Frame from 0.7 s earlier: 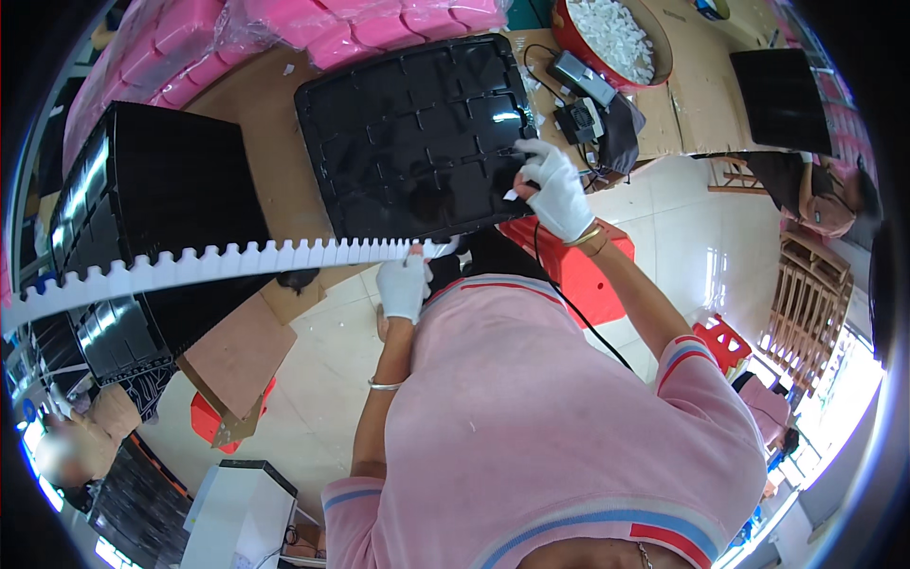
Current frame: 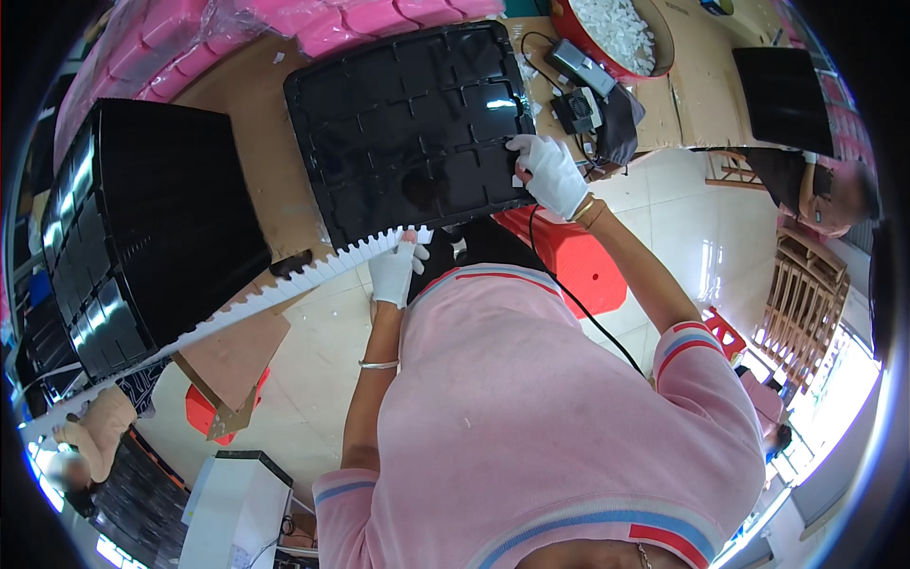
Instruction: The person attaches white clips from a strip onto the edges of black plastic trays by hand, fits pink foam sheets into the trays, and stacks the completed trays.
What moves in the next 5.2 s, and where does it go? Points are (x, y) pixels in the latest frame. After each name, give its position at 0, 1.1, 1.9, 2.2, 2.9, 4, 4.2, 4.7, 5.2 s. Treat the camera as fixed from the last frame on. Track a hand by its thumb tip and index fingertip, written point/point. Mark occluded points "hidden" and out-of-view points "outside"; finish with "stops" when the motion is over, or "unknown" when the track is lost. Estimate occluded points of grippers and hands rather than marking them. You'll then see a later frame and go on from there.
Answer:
long white notched strip of clips: (242, 309) (233, 242) (196, 157) (176, 299) (108, 194) stops
small white clip piece: hidden hidden (444, 196) (484, 59) (478, 53) (512, 34) (504, 42) (486, 64) (480, 62)
left hand: (411, 230)/(420, 242) (407, 229)/(407, 233) (420, 213)/(427, 218) (375, 269)/(378, 272) (357, 236)/(363, 243) (377, 105)/(386, 95) (409, 143)/(422, 134) (429, 159)/(439, 150) (456, 125)/(460, 114)
right hand: (524, 168)/(519, 157) (594, 57)/(586, 49) (456, 191)/(454, 183) (499, 51)/(498, 53) (480, 45)/(485, 42) (528, 47)/(525, 40) (499, 62)/(498, 59) (492, 68)/(490, 58) (485, 64)/(486, 62)

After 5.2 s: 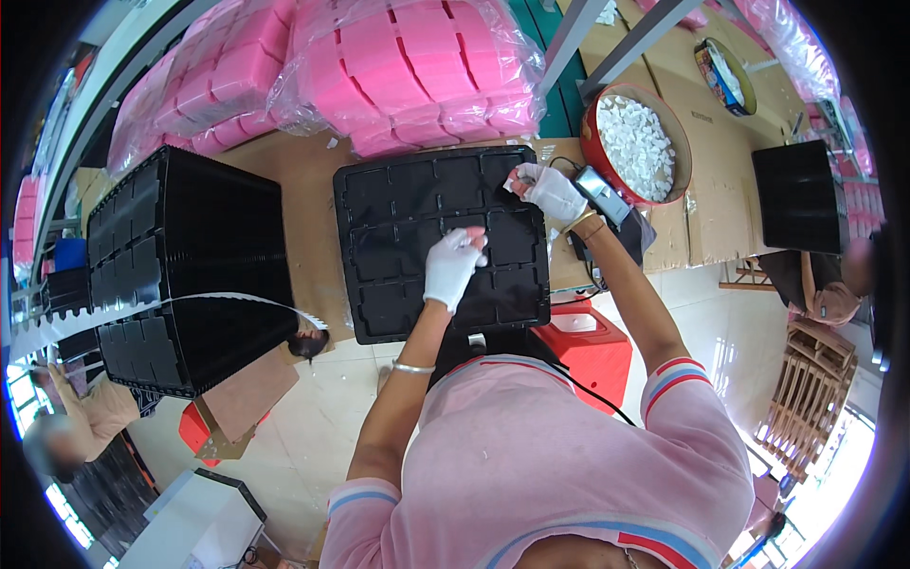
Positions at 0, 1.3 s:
left hand: (478, 245)/(483, 235) (504, 183)/(507, 184)
right hand: (511, 188)/(513, 185) (515, 170)/(518, 166)

